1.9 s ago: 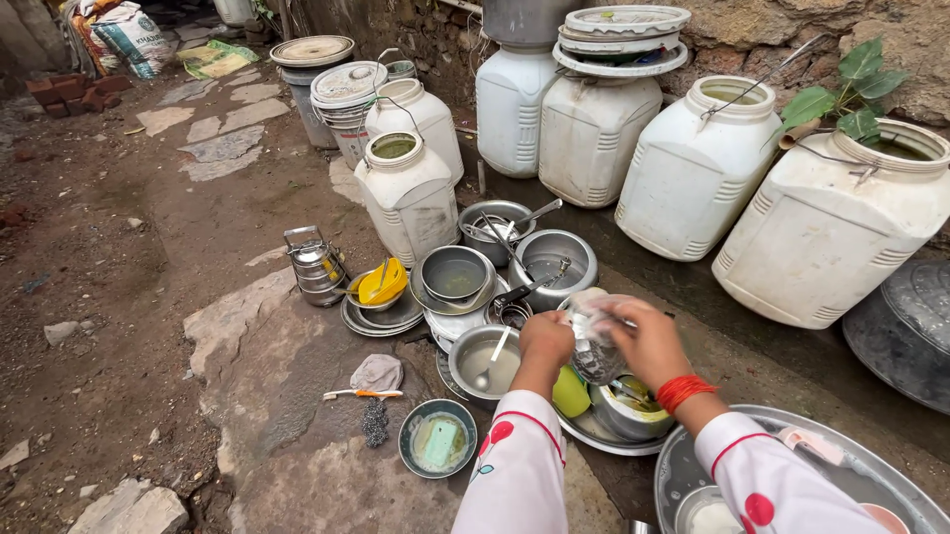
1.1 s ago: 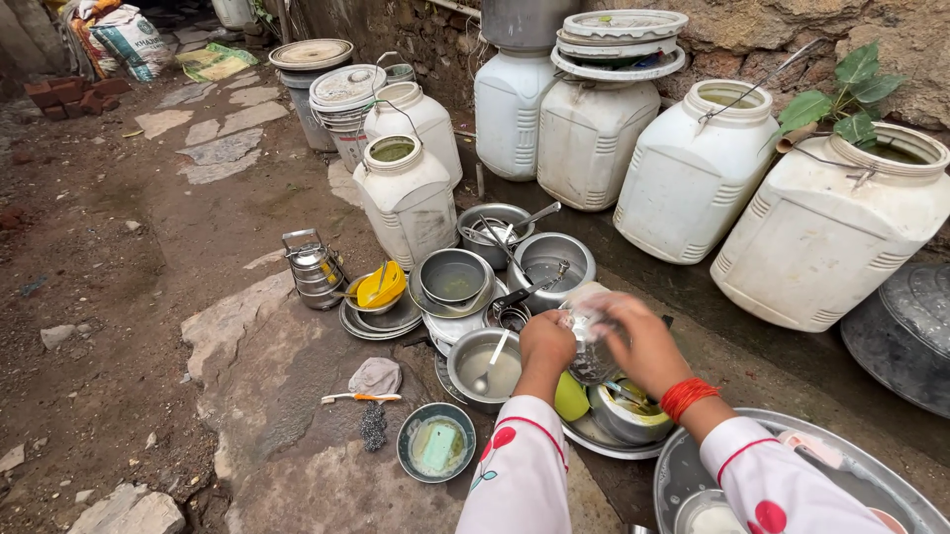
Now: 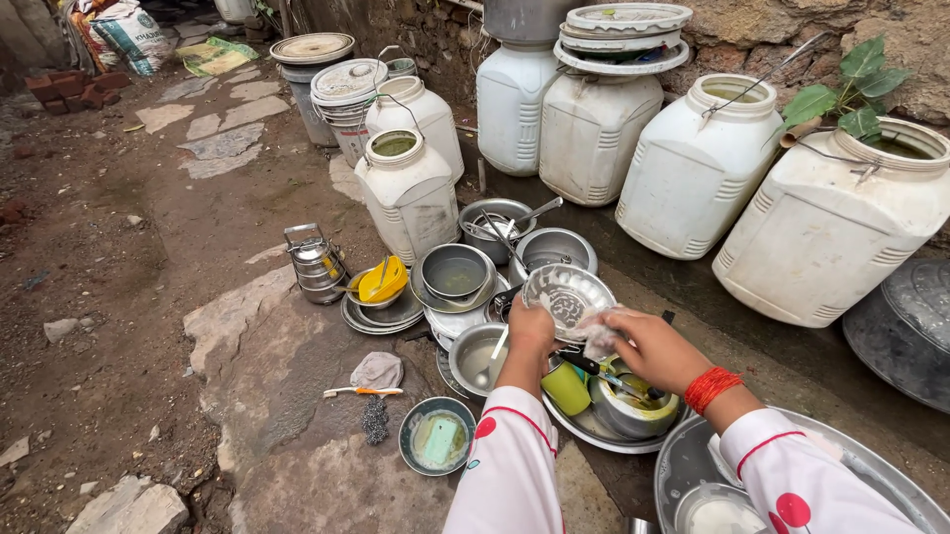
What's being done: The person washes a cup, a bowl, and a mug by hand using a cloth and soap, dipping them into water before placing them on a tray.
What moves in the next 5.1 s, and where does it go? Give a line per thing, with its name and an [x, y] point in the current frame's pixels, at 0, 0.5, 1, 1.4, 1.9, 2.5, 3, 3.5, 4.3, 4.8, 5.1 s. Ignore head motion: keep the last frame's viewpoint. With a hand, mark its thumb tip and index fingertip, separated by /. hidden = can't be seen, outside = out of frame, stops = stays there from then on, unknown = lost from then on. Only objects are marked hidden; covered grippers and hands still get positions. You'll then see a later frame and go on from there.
small embossed steel bowl: [568, 303] [599, 311] [600, 313] [586, 304] [607, 340] [586, 319] [605, 347] [605, 314] [608, 299] [690, 327] [817, 383]
soapy scrubbing cloth: [598, 331] [591, 303] [592, 302] [574, 310] [612, 315] [612, 346] [620, 311] [638, 314] [633, 322] [711, 349] [862, 409]
left hand: [543, 307]/[541, 290] [562, 309]/[561, 281] [564, 318]/[566, 285] [562, 312]/[549, 284] [579, 320]/[577, 295] [561, 317]/[560, 286] [565, 328]/[572, 309] [567, 327]/[559, 304] [579, 326]/[568, 299] [651, 336]/[639, 316] [790, 381]/[773, 395]
right hand: [616, 341]/[599, 322] [602, 332]/[594, 321] [602, 334]/[591, 323] [582, 343]/[575, 324] [620, 316]/[624, 293] [623, 336]/[635, 342] [621, 318]/[634, 292] [634, 317]/[662, 302] [642, 317]/[654, 315] [725, 336]/[751, 334] [868, 386]/[897, 403]

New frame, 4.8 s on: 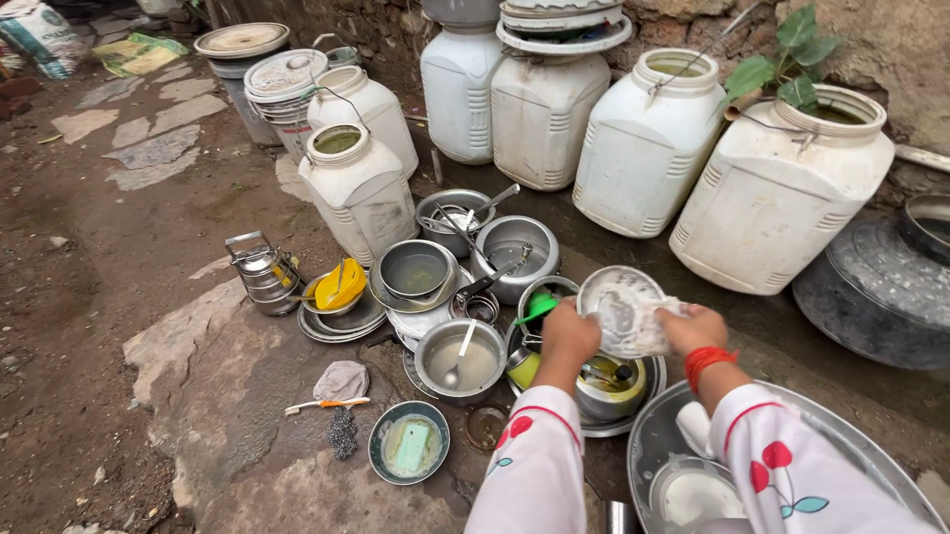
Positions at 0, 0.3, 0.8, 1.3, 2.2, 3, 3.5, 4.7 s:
small embossed steel bowl: [619, 307] [736, 346] [774, 492] hidden hidden hidden hidden hidden
soapy scrubbing cloth: [644, 325] [778, 363] [746, 323] [539, 305] [416, 442] [395, 437] [426, 405] [540, 330]
left hand: [586, 320]/[574, 301] [713, 347]/[701, 361] [693, 315]/[664, 304] [505, 307]/[493, 298] [394, 453]/[380, 446] [391, 446]/[363, 442] [398, 417]/[382, 408] [511, 347]/[502, 336]
right hand: [655, 311]/[678, 306] [781, 342]/[806, 353] [747, 311]/[766, 311] [537, 290]/[545, 292] [429, 438]/[418, 442] [410, 441]/[400, 444] [434, 403]/[421, 399] [540, 321]/[537, 324]

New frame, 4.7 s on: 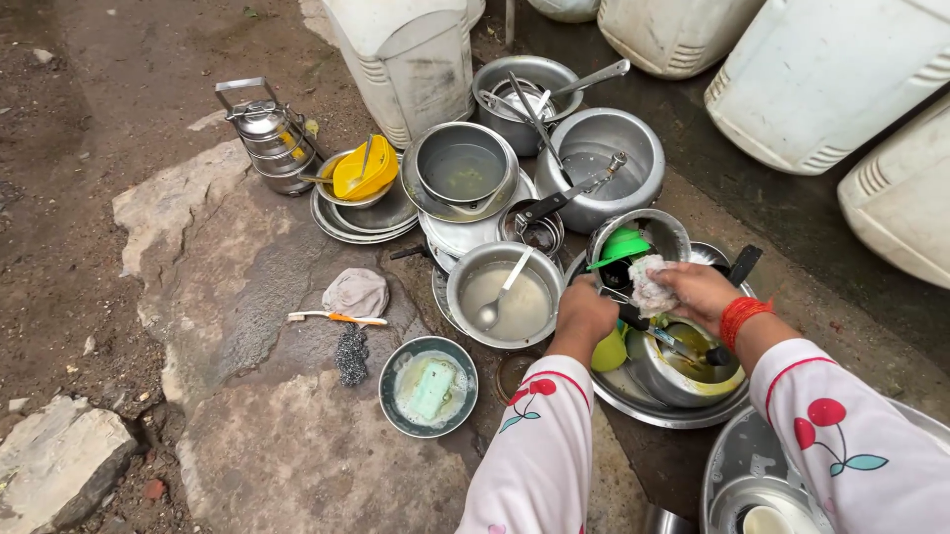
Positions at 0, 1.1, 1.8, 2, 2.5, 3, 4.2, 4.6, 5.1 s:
soapy scrubbing cloth: [650, 285] [638, 318] [684, 258] [688, 230] [652, 213] [752, 207] [800, 237] [799, 261] [727, 287]
lime green mug: [607, 350] [602, 332] [632, 298] [632, 273] [604, 238] [656, 239] [689, 244] [725, 291] [716, 266]
left hand: [602, 298]/[591, 277] [598, 339]/[585, 331] [584, 279]/[579, 285] [586, 256]/[581, 262] [572, 248]/[571, 247] [622, 257]/[620, 258] [652, 261]/[654, 257] [680, 300]/[667, 287] [693, 307]/[678, 291]
right hand: [655, 274]/[646, 274] [642, 311]/[647, 306] [693, 245]/[689, 244] [689, 237]/[707, 214] [663, 238]/[666, 208] [761, 254]/[767, 222] [808, 277]/[819, 244] [815, 292]/[815, 254] [746, 322]/[745, 279]

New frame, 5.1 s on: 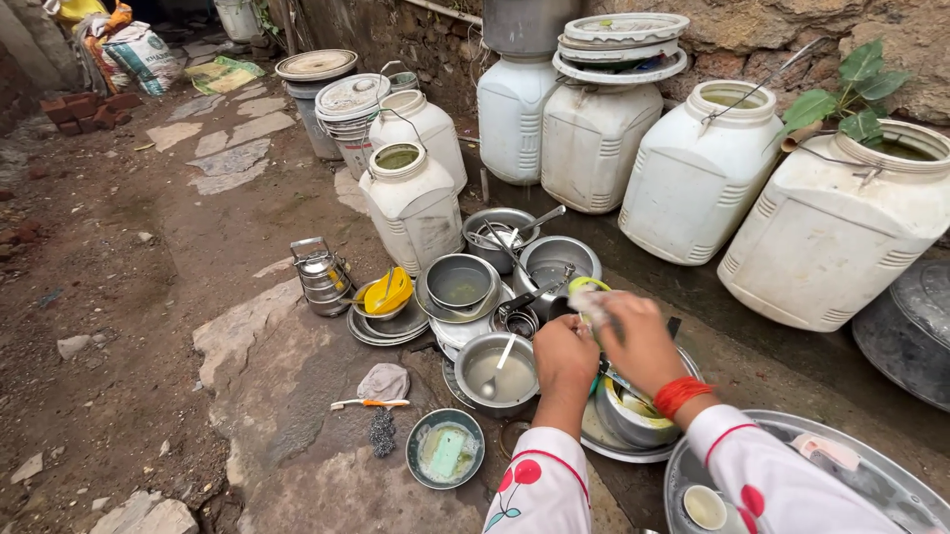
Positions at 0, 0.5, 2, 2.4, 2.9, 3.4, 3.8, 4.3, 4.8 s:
soapy scrubbing cloth: [592, 309] [578, 309] [606, 312] [617, 328] [619, 310] [628, 337] [617, 308] [636, 313] [602, 317]
lime green mug: [588, 301] [590, 306] [601, 363] [593, 370] [610, 356] [592, 349] [601, 345] [605, 335] [589, 322]
left hand: [585, 324]/[580, 320] [579, 327]/[577, 327] [566, 344]/[575, 324] [562, 339]/[570, 324] [587, 339]/[583, 332] [561, 337]/[562, 331] [573, 328]/[569, 325] [575, 321]/[571, 316] [571, 299]/[569, 313]
right hand: [603, 323]/[599, 304] [598, 332]/[586, 306] [610, 335]/[600, 302] [622, 336]/[616, 317] [621, 323]/[618, 302] [638, 344]/[639, 324] [627, 327]/[621, 295] [626, 326]/[626, 297] [608, 335]/[604, 305]

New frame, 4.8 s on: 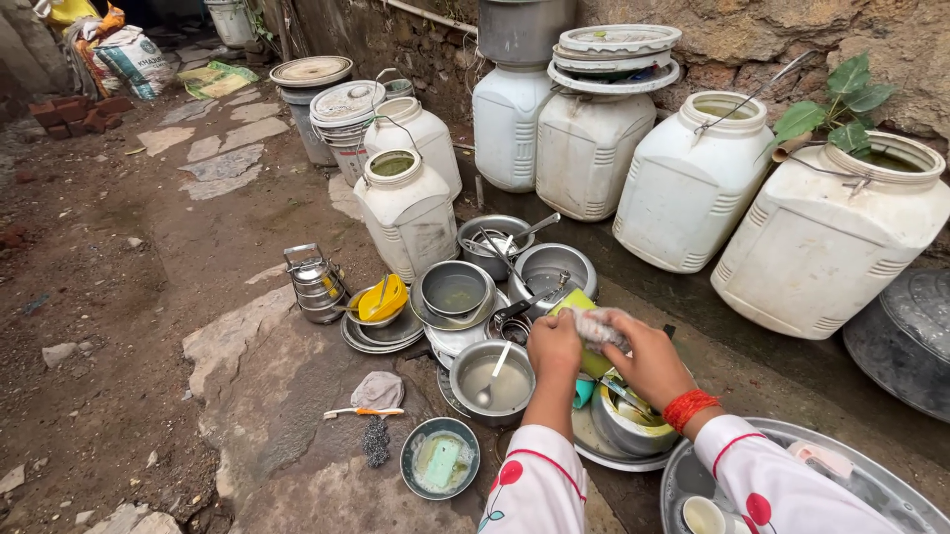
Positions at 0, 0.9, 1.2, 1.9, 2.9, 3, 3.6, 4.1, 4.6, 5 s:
soapy scrubbing cloth: [597, 328] [635, 304] [590, 292] [590, 297] [535, 298] [541, 290] [569, 306] [562, 314] [564, 304] [560, 290]
lime green mug: [583, 332] [606, 335] [607, 359] [600, 341] [569, 354] [578, 357] [545, 320] [529, 315] [533, 313] [545, 324]
left hand: [566, 310]/[563, 324] [553, 300]/[569, 323] [568, 297]/[571, 313] [562, 292]/[565, 308] [519, 295]/[535, 311] [527, 296]/[542, 312] [499, 296]/[518, 313] [482, 298]/[503, 313] [487, 293]/[508, 310] [504, 296]/[516, 316]
right hand: [603, 346]/[599, 316] [641, 318]/[643, 305] [607, 321]/[608, 314] [607, 320]/[603, 302] [555, 324]/[547, 305] [554, 307]/[544, 291] [576, 316]/[571, 300] [566, 324]/[564, 308] [568, 310]/[561, 291] [563, 298]/[558, 286]

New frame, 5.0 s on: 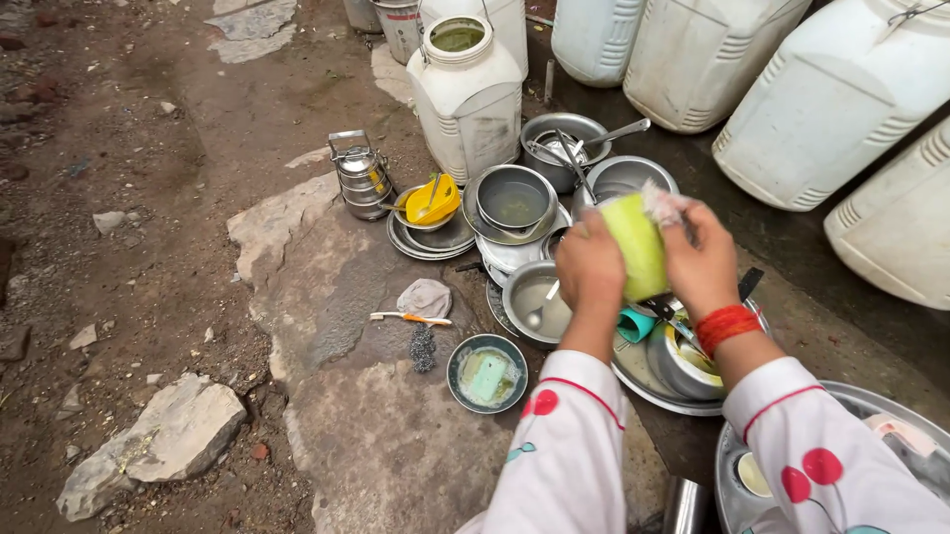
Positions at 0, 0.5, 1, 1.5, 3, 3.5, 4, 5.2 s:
soapy scrubbing cloth: [662, 206] [676, 252] [624, 245] [612, 252] [657, 243] [650, 239] [664, 243] [637, 264]
lime green mug: [632, 246] [633, 254] [611, 260] [585, 245] [589, 248] [600, 253] [597, 244] [601, 261]
left hand: [587, 207]/[594, 232] [583, 217]/[589, 241] [572, 224]/[577, 251] [553, 227]/[563, 239] [551, 238]/[567, 246] [566, 230]/[572, 245] [564, 224]/[570, 235] [585, 225]/[576, 242]
right hand: [665, 217]/[659, 201] [677, 248]/[656, 248] [642, 264]/[641, 251] [618, 275]/[610, 256] [666, 238]/[654, 228] [659, 251]/[651, 232] [669, 258]/[662, 233] [639, 279]/[640, 260]

